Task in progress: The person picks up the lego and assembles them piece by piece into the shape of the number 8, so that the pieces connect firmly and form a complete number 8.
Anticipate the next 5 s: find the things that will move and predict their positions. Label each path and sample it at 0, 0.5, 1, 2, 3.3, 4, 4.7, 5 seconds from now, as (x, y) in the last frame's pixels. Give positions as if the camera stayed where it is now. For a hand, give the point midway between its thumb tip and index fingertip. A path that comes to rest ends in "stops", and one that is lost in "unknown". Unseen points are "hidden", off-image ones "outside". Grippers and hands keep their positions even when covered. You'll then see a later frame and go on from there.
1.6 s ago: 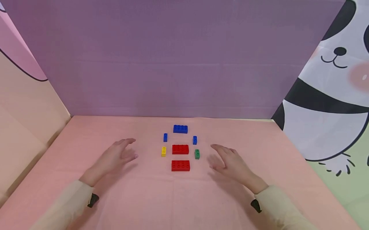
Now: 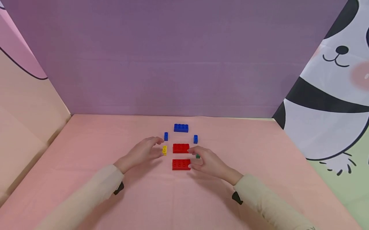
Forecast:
small yellow lego brick: (165, 150) (165, 150) (165, 150) (165, 149) (169, 154) (175, 160) stops
left hand: (171, 147) (173, 150) (174, 149) (174, 150) (178, 154) (183, 161) stops

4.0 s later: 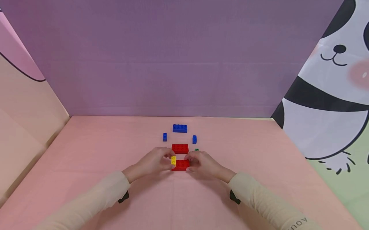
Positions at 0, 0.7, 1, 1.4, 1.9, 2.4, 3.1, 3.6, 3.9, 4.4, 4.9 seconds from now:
right hand: (193, 163) (193, 163) (193, 163) (192, 163) (192, 164) (192, 163) (192, 164) (193, 164) (194, 163) (197, 156) (200, 149)

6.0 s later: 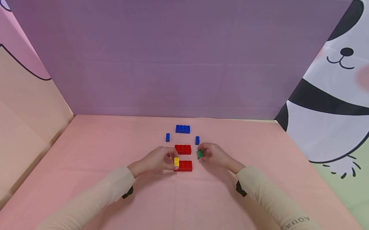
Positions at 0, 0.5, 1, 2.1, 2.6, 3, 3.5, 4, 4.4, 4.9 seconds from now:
small green lego brick: (199, 154) (200, 155) (201, 152) (193, 159) (191, 162) stops
right hand: (205, 153) (205, 153) (207, 150) (199, 157) (197, 160) stops

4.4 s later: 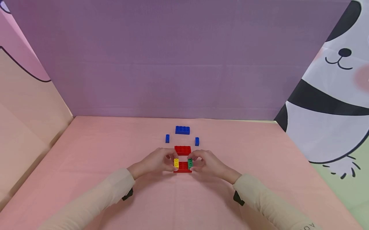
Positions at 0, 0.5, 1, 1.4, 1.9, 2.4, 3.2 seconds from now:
left hand: (185, 164) (185, 163) (185, 163) (185, 163) (185, 163) (185, 164) (186, 151)

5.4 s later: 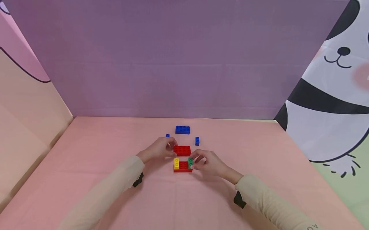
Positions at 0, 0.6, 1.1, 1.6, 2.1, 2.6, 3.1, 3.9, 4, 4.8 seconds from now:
large red lego brick: (182, 151) (183, 146) (183, 149) (183, 155) (184, 158) stops
left hand: (185, 150) (185, 146) (184, 149) (184, 155) (184, 157) stops

